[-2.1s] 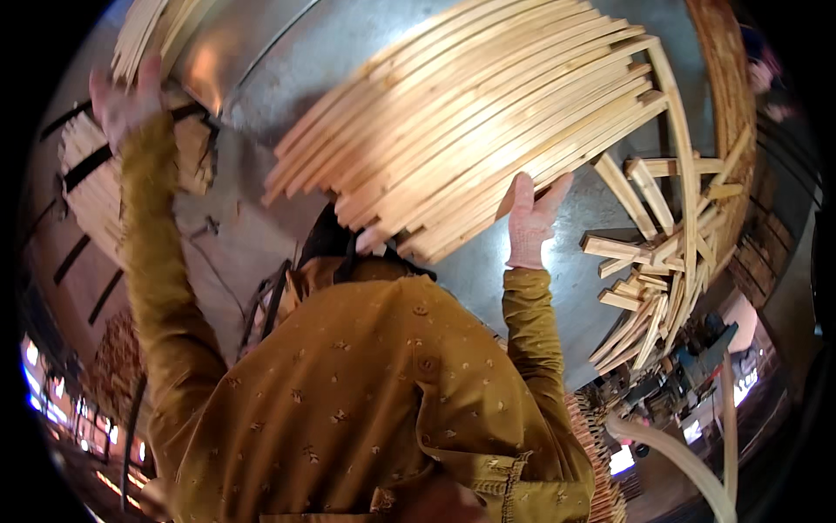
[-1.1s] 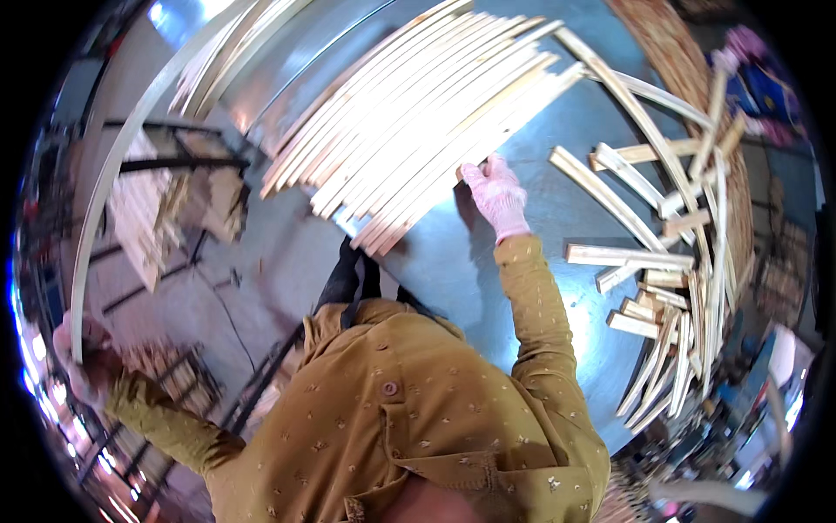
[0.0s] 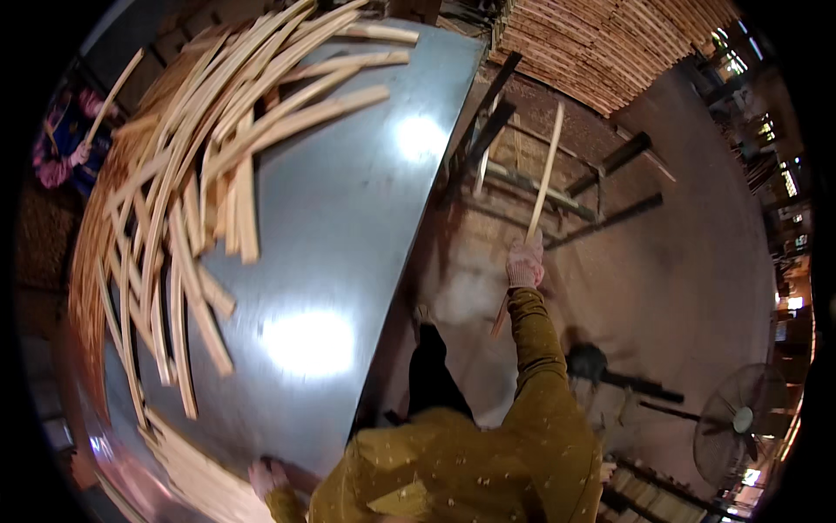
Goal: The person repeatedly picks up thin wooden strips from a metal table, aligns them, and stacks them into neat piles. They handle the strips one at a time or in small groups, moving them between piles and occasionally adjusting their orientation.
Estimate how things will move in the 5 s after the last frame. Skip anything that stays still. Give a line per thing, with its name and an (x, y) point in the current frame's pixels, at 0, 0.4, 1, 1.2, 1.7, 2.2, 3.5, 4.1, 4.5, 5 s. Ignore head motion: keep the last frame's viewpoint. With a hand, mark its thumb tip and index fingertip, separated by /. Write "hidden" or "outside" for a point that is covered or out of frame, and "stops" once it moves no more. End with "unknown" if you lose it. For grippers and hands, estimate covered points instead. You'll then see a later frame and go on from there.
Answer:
thin wooden strip: (538, 209) (494, 165) (472, 168) (474, 166) (477, 156) hidden hidden hidden hidden hidden
pair of wooden strips: hidden hidden hidden hidden hidden (124, 352) (100, 360) (128, 374) (175, 419) (173, 426)
small bunch of wooden strips: hidden hidden hidden hidden hidden hidden (78, 270) (174, 267) (177, 298) (177, 298)
thin wooden strip: hidden hidden hidden hidden hidden hidden hidden (115, 247) (119, 266) (179, 363)
left hand: (273, 460)/(262, 459) (309, 379)/(291, 375) (308, 358)/(297, 355) (307, 360)/(299, 359) (313, 357)/(309, 357) (260, 456)/(240, 464) (135, 369)/(130, 377) (174, 387)/(182, 389) (236, 454)/(246, 436) (207, 428)/(219, 412)
right hand: (515, 237)/(535, 230) (483, 170)/(492, 174) (467, 172)/(479, 171) (466, 167)/(474, 165) (479, 153)/(482, 159) (351, 203)/(340, 186) (66, 234)/(70, 218) (224, 284)/(201, 242) (126, 270)/(107, 271) (217, 369)/(192, 375)

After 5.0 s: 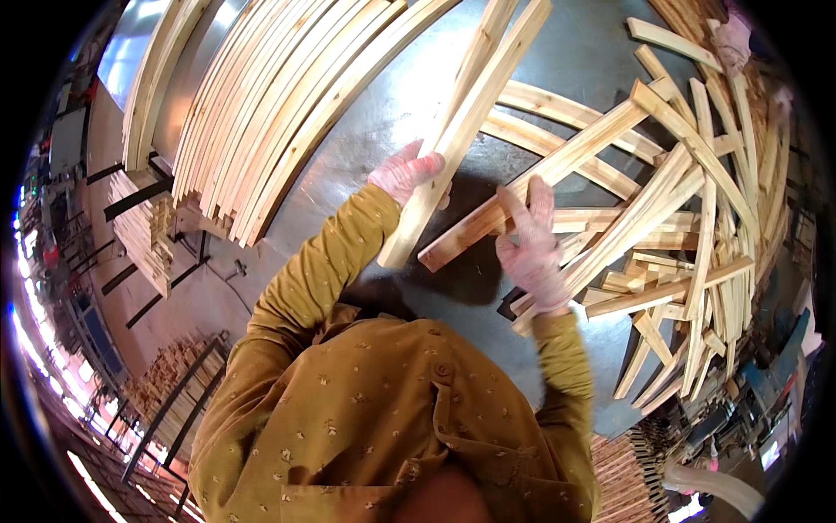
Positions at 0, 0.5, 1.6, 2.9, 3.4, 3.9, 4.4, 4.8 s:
pair of wooden strips: (464, 124) (431, 152) (335, 115) (176, 45) (162, 57) stops
thin wooden strip: (549, 170) (476, 160) (338, 116) (338, 116) (338, 116) hidden hidden hidden
thin wooden strip: hidden hidden hidden (608, 195) (592, 238) (437, 191) (368, 111) (370, 117)
thin wooden strip: hidden hidden hidden hidden (658, 227) (665, 209) (402, 115) (390, 118)
left hand: (434, 155)/(446, 156) (402, 232)/(396, 204) (317, 191)/(358, 166) (155, 98)/(144, 79) (400, 270)/(427, 234) (419, 223)/(417, 203) (339, 195)/(319, 153) (370, 222)/(371, 167)
right hand: (512, 223)/(523, 179) (416, 197)/(478, 167) (539, 167)/(594, 190) (404, 184)/(442, 173) (544, 277)/(567, 267) (636, 246)/(665, 251) (371, 157)/(388, 152) (632, 190)/(673, 210)

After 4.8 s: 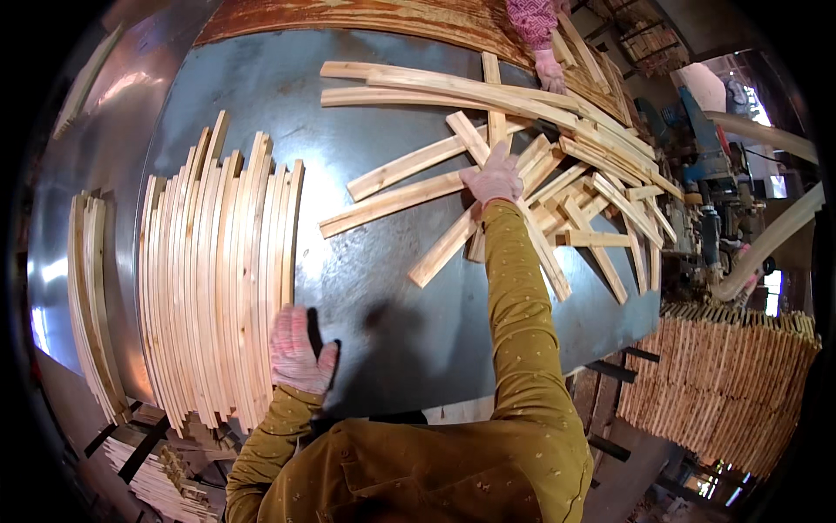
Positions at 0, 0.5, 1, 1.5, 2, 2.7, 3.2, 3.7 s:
thin wooden strip: (289, 268) (269, 291) (269, 291) hidden hidden hidden hidden hidden
thin wooden strip: (512, 203) (414, 265) (390, 265) (282, 278) (273, 292) stops
small bunch of flat wooden strips: (451, 92) (385, 140) (365, 171) (415, 231) (351, 265) (328, 259) (353, 241) (344, 270)
thin wooden strip: hidden (403, 121) (403, 121) (403, 121) (403, 121) (404, 117) (453, 175) (453, 175)
left hand: (333, 344)/(303, 307) (421, 258)/(432, 269) (392, 318)/(366, 324) (291, 338)/(257, 321) (358, 344)/(343, 317) (352, 380)/(355, 345) (372, 327)/(361, 309) (343, 332)/(371, 314)
right hand: (472, 168)/(509, 149) (429, 160)/(436, 113) (423, 219)/(430, 160) (428, 247)/(403, 236) (374, 260)/(364, 263) (352, 156)/(348, 145) (380, 264)/(378, 246) (403, 272)/(411, 251)

